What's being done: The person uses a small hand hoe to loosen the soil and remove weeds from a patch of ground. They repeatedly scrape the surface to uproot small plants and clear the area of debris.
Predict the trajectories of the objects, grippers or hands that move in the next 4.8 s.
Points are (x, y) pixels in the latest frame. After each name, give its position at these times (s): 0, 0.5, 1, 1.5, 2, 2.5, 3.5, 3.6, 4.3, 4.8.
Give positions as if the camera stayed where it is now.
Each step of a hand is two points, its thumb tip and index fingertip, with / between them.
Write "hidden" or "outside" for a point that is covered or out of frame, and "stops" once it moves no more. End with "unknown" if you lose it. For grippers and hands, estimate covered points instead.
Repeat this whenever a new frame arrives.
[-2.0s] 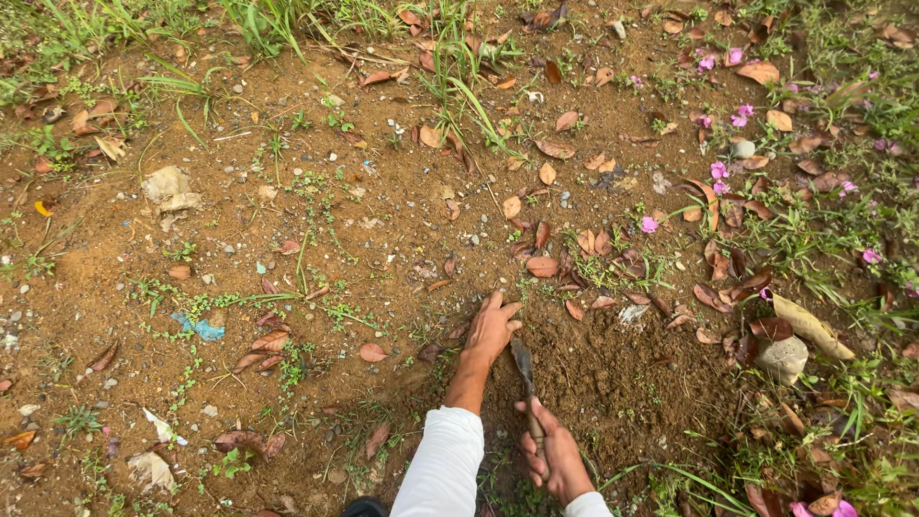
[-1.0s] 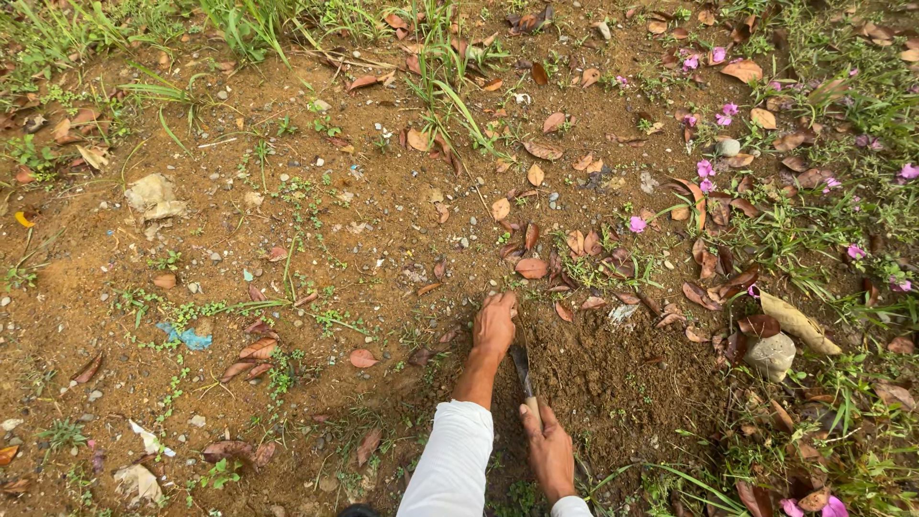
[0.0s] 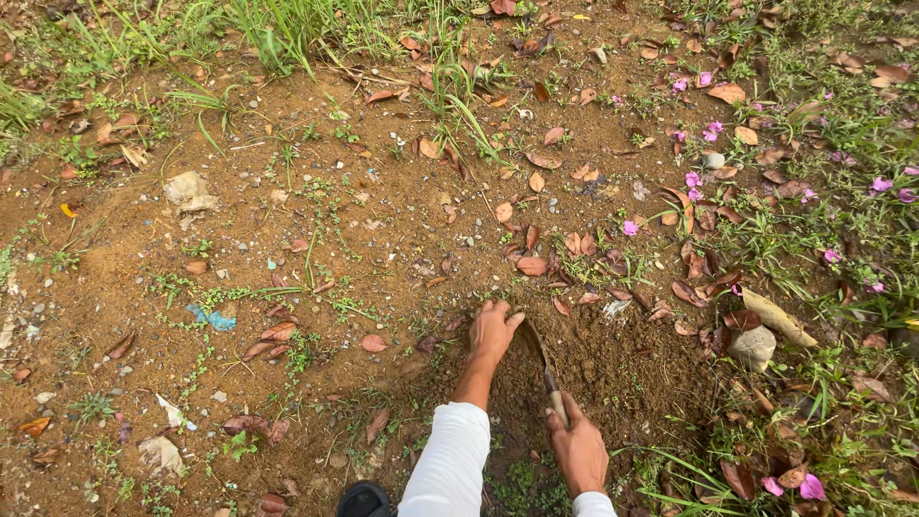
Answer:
small hand hoe with wooden handle: (550, 381) (551, 377) (549, 374) (539, 391) (514, 401) (494, 395) (533, 391) (547, 393) stops
left hand: (514, 316)/(508, 313) (510, 319)/(506, 322) (514, 332)/(509, 339) (476, 360)/(474, 355) (471, 340)/(467, 335) (481, 321)/(486, 306) (480, 327)/(480, 322) (487, 329)/(493, 325) (507, 326)/(508, 325) (501, 328)/(511, 311)
right hand: (557, 417)/(569, 398) (553, 404)/(566, 391) (548, 401)/(561, 388) (539, 415)/(547, 406) (518, 420)/(514, 413) (503, 394)/(483, 402) (527, 406)/(520, 410) (542, 409)/(538, 407) stops

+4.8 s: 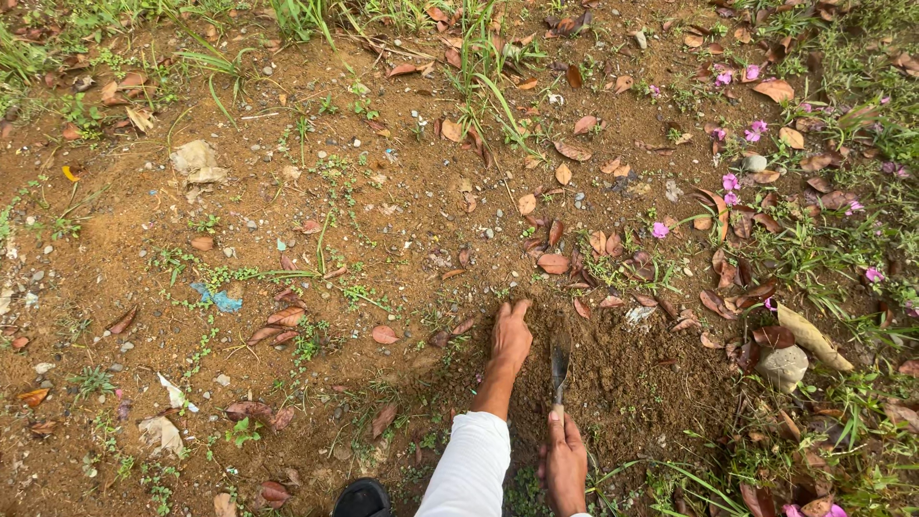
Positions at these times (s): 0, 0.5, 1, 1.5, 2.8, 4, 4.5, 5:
small hand hoe with wooden handle: (557, 399) (559, 396) (540, 383) (539, 386) (528, 421) (506, 465) (513, 457) (490, 466)
left hand: (518, 327)/(529, 309) (524, 322)/(530, 318) (494, 316)/(498, 321) (496, 301)/(497, 288) (434, 366)/(434, 350) (493, 388)/(497, 374) (493, 360)/(490, 362) (442, 349)/(447, 341)
right hand: (556, 415)/(555, 411) (556, 410)/(551, 407) (538, 402)/(541, 395) (534, 406)/(542, 406) (531, 449)/(540, 443) (514, 475)/(494, 479) (515, 471)/(513, 474) (497, 488)/(483, 486)

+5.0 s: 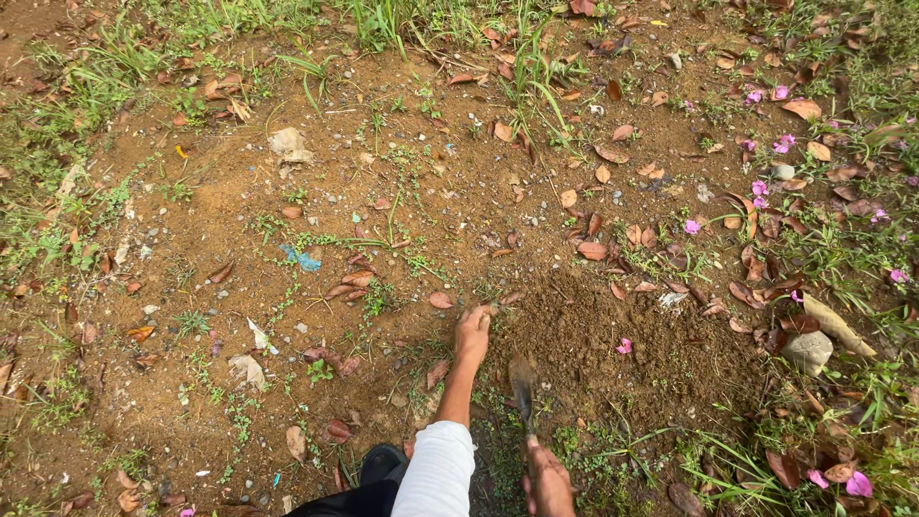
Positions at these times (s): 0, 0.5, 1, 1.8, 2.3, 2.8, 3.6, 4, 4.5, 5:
small hand hoe with wooden handle: (528, 424) (513, 431) (519, 419) (522, 405) (512, 406) (521, 405) (514, 394) (534, 391) (529, 391) (518, 379)
left hand: (489, 316)/(493, 310) (516, 338)/(511, 329) (488, 318)/(491, 313) (485, 339)/(485, 331) (488, 339)/(483, 333) (479, 320)/(481, 320) (490, 328)/(492, 315) (480, 324)/(481, 321) (492, 313)/(495, 304) (495, 311)/(498, 301)
right hand: (536, 441)/(521, 442) (516, 443)/(498, 453) (521, 433)/(508, 440) (529, 417)/(538, 412) (522, 409)/(504, 423) (528, 419)/(539, 410) (519, 399)/(517, 404) (542, 415)/(556, 408) (540, 398)/(524, 402) (526, 381)/(509, 392)

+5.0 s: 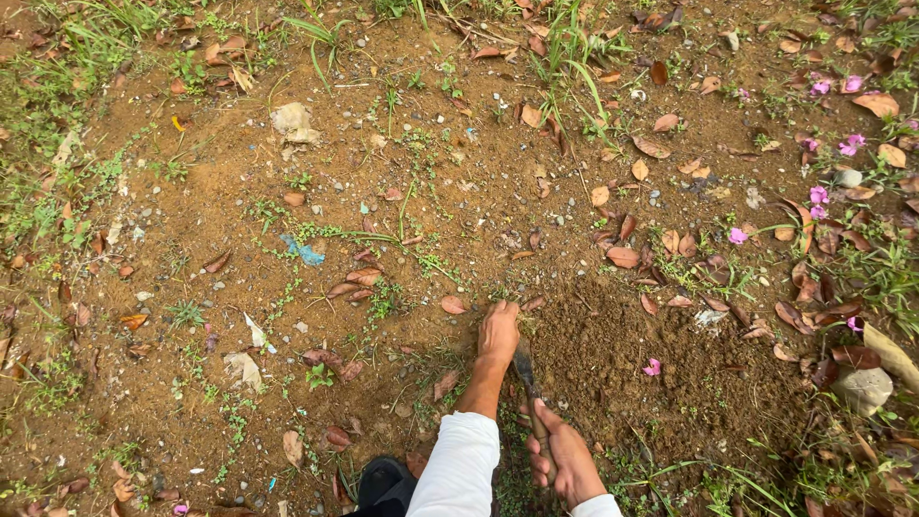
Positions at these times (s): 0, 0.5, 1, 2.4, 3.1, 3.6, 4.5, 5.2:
small hand hoe with wooden handle: (533, 399) (550, 390) (579, 394) (576, 379) (514, 388) (514, 372) (550, 365) (564, 372)
left hand: (509, 317)/(514, 306) (514, 331)/(515, 321) (520, 323)/(506, 320) (535, 317)/(532, 312) (492, 288)/(484, 283) (505, 307)/(505, 284) (523, 296)/(518, 286) (532, 315)/(534, 314)
right hand: (543, 402)/(522, 411) (558, 412)/(567, 404) (590, 415)/(584, 410) (578, 397)/(585, 393) (524, 390)/(506, 395) (525, 372)/(502, 380) (550, 380)/(546, 378) (564, 385)/(556, 386)

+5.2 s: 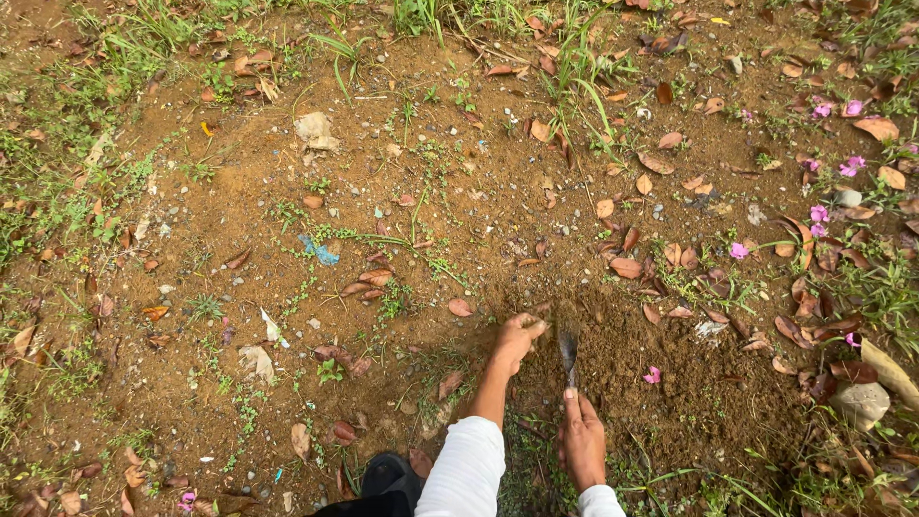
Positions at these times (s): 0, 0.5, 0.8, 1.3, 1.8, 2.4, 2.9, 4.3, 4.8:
small hand hoe with wooden handle: (570, 381) (547, 386) (549, 390) (574, 386) (598, 396) (612, 397) (611, 400) (688, 499) (706, 481)
left hand: (540, 325)/(541, 324) (499, 328)/(491, 309) (484, 335)/(480, 321) (482, 295)/(476, 291) (540, 332)/(543, 316) (540, 323)/(545, 316) (529, 327)/(538, 321) (642, 389)/(648, 383) (687, 402)/(689, 387)
right hand: (570, 393)/(562, 394) (552, 398)/(549, 400) (554, 402)/(549, 402) (577, 399)/(565, 402) (600, 408)/(595, 412) (615, 412)/(607, 410) (611, 417)/(603, 417) (693, 516)/(677, 510) (712, 488)/(694, 499)

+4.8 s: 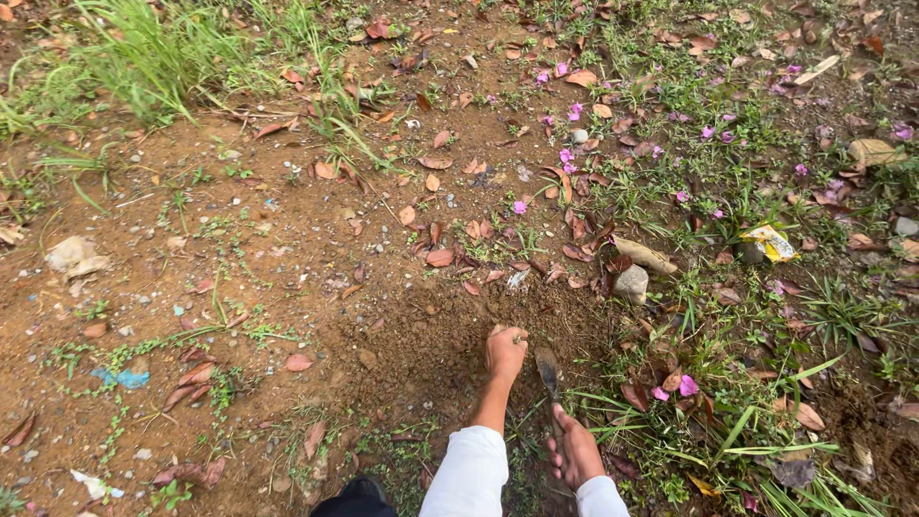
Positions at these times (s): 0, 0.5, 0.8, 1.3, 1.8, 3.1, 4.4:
small hand hoe with wooden handle: (554, 402) (541, 399) (549, 395) (575, 380) (588, 374) (695, 444) (504, 378)
pile of pulled weeds and leaves: (675, 402) (675, 402) (675, 402) (675, 402) (675, 402) (691, 402) (471, 343)
left hand: (524, 345)/(523, 333) (547, 337)/(547, 326) (531, 326)/(532, 323) (527, 313)/(537, 305) (528, 335)/(532, 328) (695, 410)/(653, 338) (469, 333)/(465, 300)
right hand: (559, 406)/(552, 422) (544, 406)/(531, 409) (546, 409)/(556, 410) (573, 389)/(566, 392) (583, 384)/(579, 387) (676, 450)/(702, 450) (507, 390)/(513, 372)

